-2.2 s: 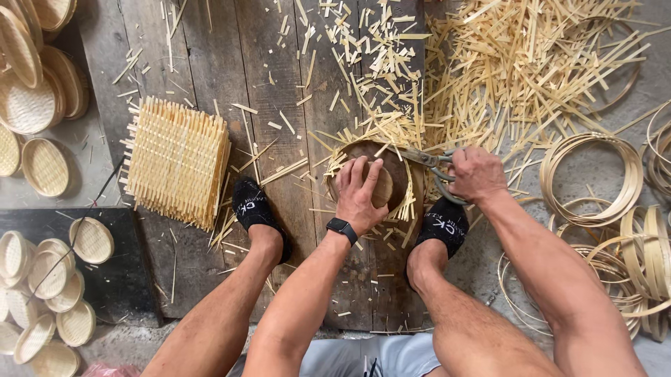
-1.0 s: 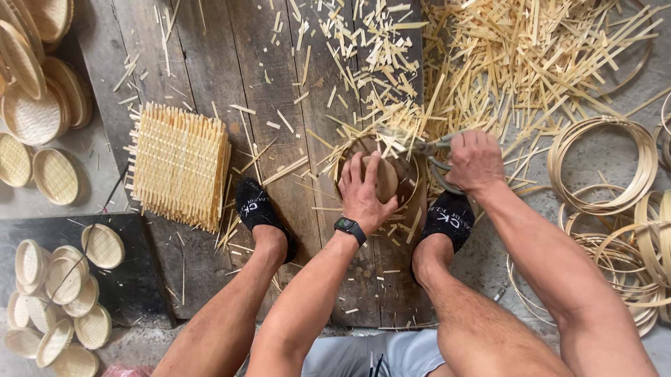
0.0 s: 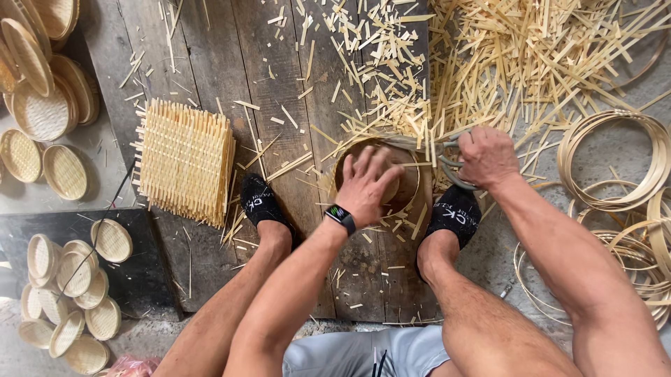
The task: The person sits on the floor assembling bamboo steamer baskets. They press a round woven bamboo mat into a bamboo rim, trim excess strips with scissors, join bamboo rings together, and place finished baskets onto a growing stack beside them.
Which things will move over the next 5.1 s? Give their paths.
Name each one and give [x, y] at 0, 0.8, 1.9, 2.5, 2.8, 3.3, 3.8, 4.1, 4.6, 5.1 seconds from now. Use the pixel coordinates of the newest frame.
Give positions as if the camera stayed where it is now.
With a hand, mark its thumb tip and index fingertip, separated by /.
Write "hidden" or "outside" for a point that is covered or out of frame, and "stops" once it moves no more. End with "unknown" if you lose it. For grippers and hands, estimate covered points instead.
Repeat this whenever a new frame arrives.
large metal scissors: [430, 146] [429, 142] [436, 154] [437, 155] [422, 154] [500, 114] stops
round woven bamboo basket: [377, 177] [378, 175] [374, 177] [375, 179] [374, 179] [383, 184] [388, 187] [388, 186] [384, 187] [387, 176]
left hand: [378, 206]/[398, 160] [384, 209]/[397, 160] [392, 205]/[385, 155] [389, 209]/[397, 166] [379, 216]/[401, 178] [381, 161]/[356, 144] [387, 147]/[380, 143] [383, 142]/[378, 135] [349, 173]/[344, 170] [358, 200]/[362, 197]
right hand: [470, 146]/[474, 148] [441, 160]/[467, 137] [464, 148]/[470, 151] [451, 158]/[471, 152] [451, 151]/[463, 149] [485, 154]/[500, 142] [416, 173]/[421, 170] [418, 172]/[425, 172] [430, 176]/[441, 171] [417, 191]/[413, 193]

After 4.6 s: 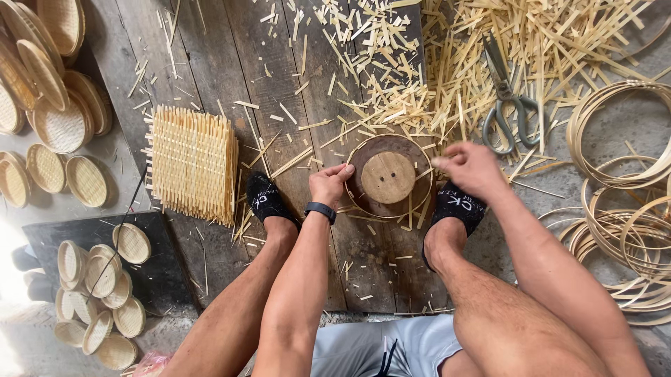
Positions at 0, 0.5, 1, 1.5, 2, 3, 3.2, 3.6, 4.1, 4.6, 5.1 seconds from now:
round wooden mold: [389, 176] [388, 164] [385, 161] [402, 151] [404, 152] [440, 156] [455, 149] [417, 155] [367, 148] [367, 148] hidden
round woven bamboo basket: [389, 176] [390, 164] [384, 162] [390, 143] [391, 141] [353, 182] [319, 92] hidden hidden hidden hidden
woven bamboo mat: [191, 163] [191, 163] [191, 163] [191, 163] [191, 163] [191, 163] [191, 163] [191, 163] [191, 163] [161, 151] [361, 148]
left hand: [353, 164]/[348, 162] [363, 191]/[367, 188] [367, 191]/[366, 180] [371, 172]/[363, 149] [383, 161]/[369, 136] [321, 192]/[324, 193] [306, 130]/[312, 126] [384, 139]/[393, 144] [254, 143]/[226, 131] [175, 157]/[168, 146] [373, 209]/[379, 184]
right hand: [435, 162]/[447, 156] [422, 178]/[419, 180] [418, 171]/[425, 176] [393, 174]/[420, 143] [391, 180]/[419, 144] [453, 184]/[449, 131] [468, 174]/[463, 128] [449, 154]/[413, 143] [418, 163]/[413, 158] [424, 158]/[418, 156] [403, 146]/[407, 135]

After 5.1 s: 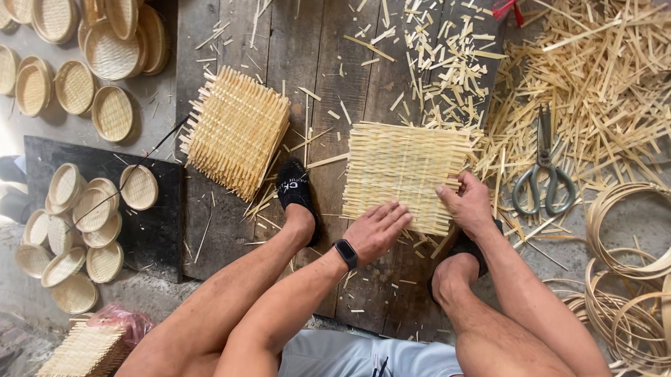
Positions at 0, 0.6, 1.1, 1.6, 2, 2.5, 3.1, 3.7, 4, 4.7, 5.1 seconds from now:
thin bamboo ring: hidden hidden [639, 244] [659, 253] [493, 307] [490, 320] [473, 321] [427, 230] [425, 240] [415, 201] [410, 179]
left hand: [395, 235]/[409, 214] [356, 186]/[351, 177] [327, 171]/[309, 159] [390, 170]/[388, 160] [479, 179]/[490, 185] [458, 208]/[458, 233] [429, 174]/[431, 227] [360, 142]/[366, 164] [398, 164]/[385, 184] [363, 140]/[362, 160] [366, 160]/[365, 155]
right hand: [439, 187]/[443, 179] [433, 196]/[442, 185] [591, 256]/[598, 253] outside [526, 344]/[525, 320] [468, 273]/[482, 254] [430, 244]/[452, 238] [573, 177]/[528, 214] [497, 188]/[498, 225] [486, 170]/[475, 202] [457, 178]/[462, 171]

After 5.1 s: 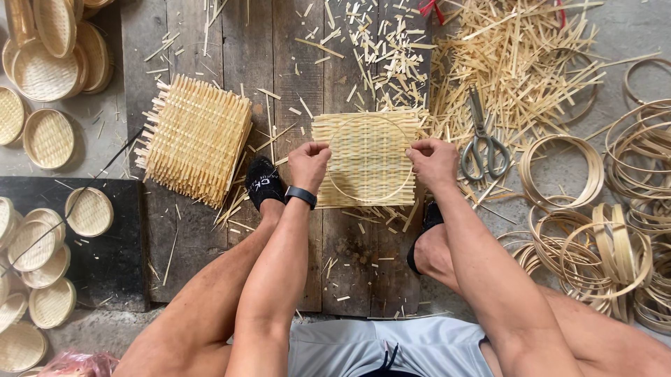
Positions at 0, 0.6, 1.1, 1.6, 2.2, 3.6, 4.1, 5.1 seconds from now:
large metal scissors: [481, 133] [481, 133] [481, 133] [481, 133] [481, 133] [481, 133] [481, 133] [473, 153]
woven bamboo mat: [367, 159] [367, 159] [367, 159] [367, 159] [369, 153] [368, 162] [369, 159] [383, 157]
left hand: [329, 147]/[327, 143] [327, 159]/[323, 157] [328, 159]/[322, 154] [328, 162]/[323, 157] [364, 135]/[365, 122] [364, 131]/[361, 138] [372, 150]/[362, 126] [386, 187]/[379, 137]
right hand: [410, 153]/[413, 147] [402, 154]/[404, 147] [401, 155]/[403, 148] [403, 156]/[406, 148] [349, 207]/[344, 155] [375, 133]/[375, 142] [474, 109]/[479, 123] [465, 180]/[471, 171]

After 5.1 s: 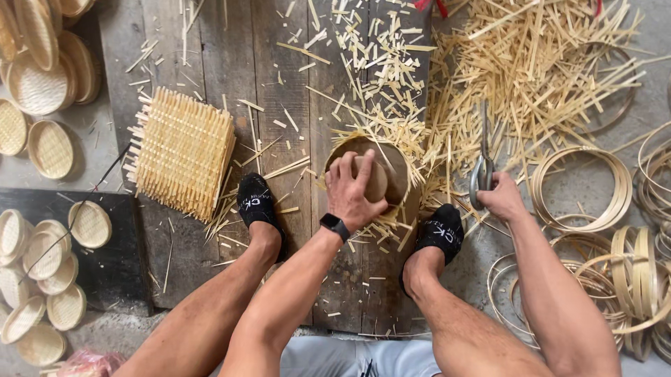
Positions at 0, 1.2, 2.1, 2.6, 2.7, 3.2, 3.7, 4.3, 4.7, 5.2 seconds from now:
large metal scissors: [484, 159] [431, 173] [436, 173] [428, 166] [419, 165] [421, 170] [423, 172] [431, 173] stops
round wooden mold: [372, 176] [372, 190] [373, 188] [375, 191] stops
woven bamboo mat: [371, 178] [370, 191] [373, 189] [374, 191] stops
thin bamboo ring: [369, 176] [371, 190] [374, 188] [375, 190] stops
left hand: [381, 202]/[370, 152] [374, 215]/[387, 171] [384, 215]/[384, 167] [369, 223]/[396, 179] [364, 225]/[396, 183] [392, 216]/[396, 175] [372, 231]/[397, 196] [373, 221]/[387, 175] [379, 222]/[380, 167] [364, 227]/[392, 190]
right hand: [472, 190]/[481, 179] [454, 179]/[462, 177] [454, 177]/[466, 178] [446, 177]/[463, 176] [438, 179]/[456, 176] [444, 179]/[456, 176] [453, 176]/[460, 179] [455, 177]/[466, 179] stops

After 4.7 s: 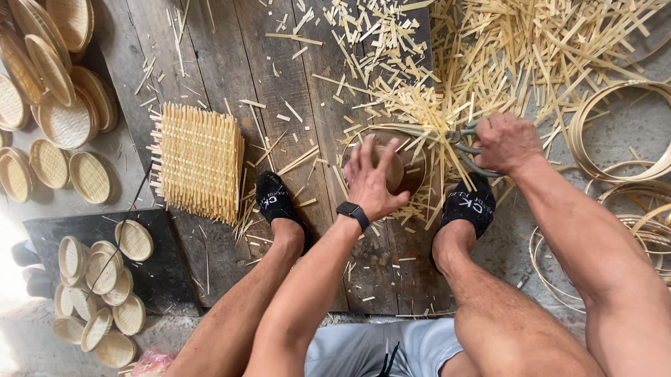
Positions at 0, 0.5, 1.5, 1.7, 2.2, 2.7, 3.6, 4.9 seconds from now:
large metal scissors: [451, 136] [456, 134] [509, 87] stops
round wooden mold: [387, 167] [388, 170] [391, 181] [391, 181] [391, 181] [391, 181] [390, 154] [434, 150]
woven bamboo mat: [387, 167] [388, 170] [392, 176] [392, 178] [395, 179] [394, 179] [392, 154] [340, 154]
thin bamboo ring: [387, 167] [388, 169] [392, 174] [393, 177] [396, 178] [394, 179] [391, 155] [340, 154]
left hand: [401, 198]/[393, 140] [386, 206]/[410, 163] [381, 139]/[368, 129] [389, 137]/[383, 135] [395, 138]/[389, 134] [358, 166]/[352, 164] [373, 179]/[377, 176] [324, 175]/[330, 177]
right hand: [481, 134]/[492, 138] [477, 136]/[495, 140] [455, 152]/[455, 150] [423, 162]/[430, 156] [428, 161]/[435, 165] [434, 170]/[439, 172] [423, 169]/[423, 174] [466, 161]/[452, 124]

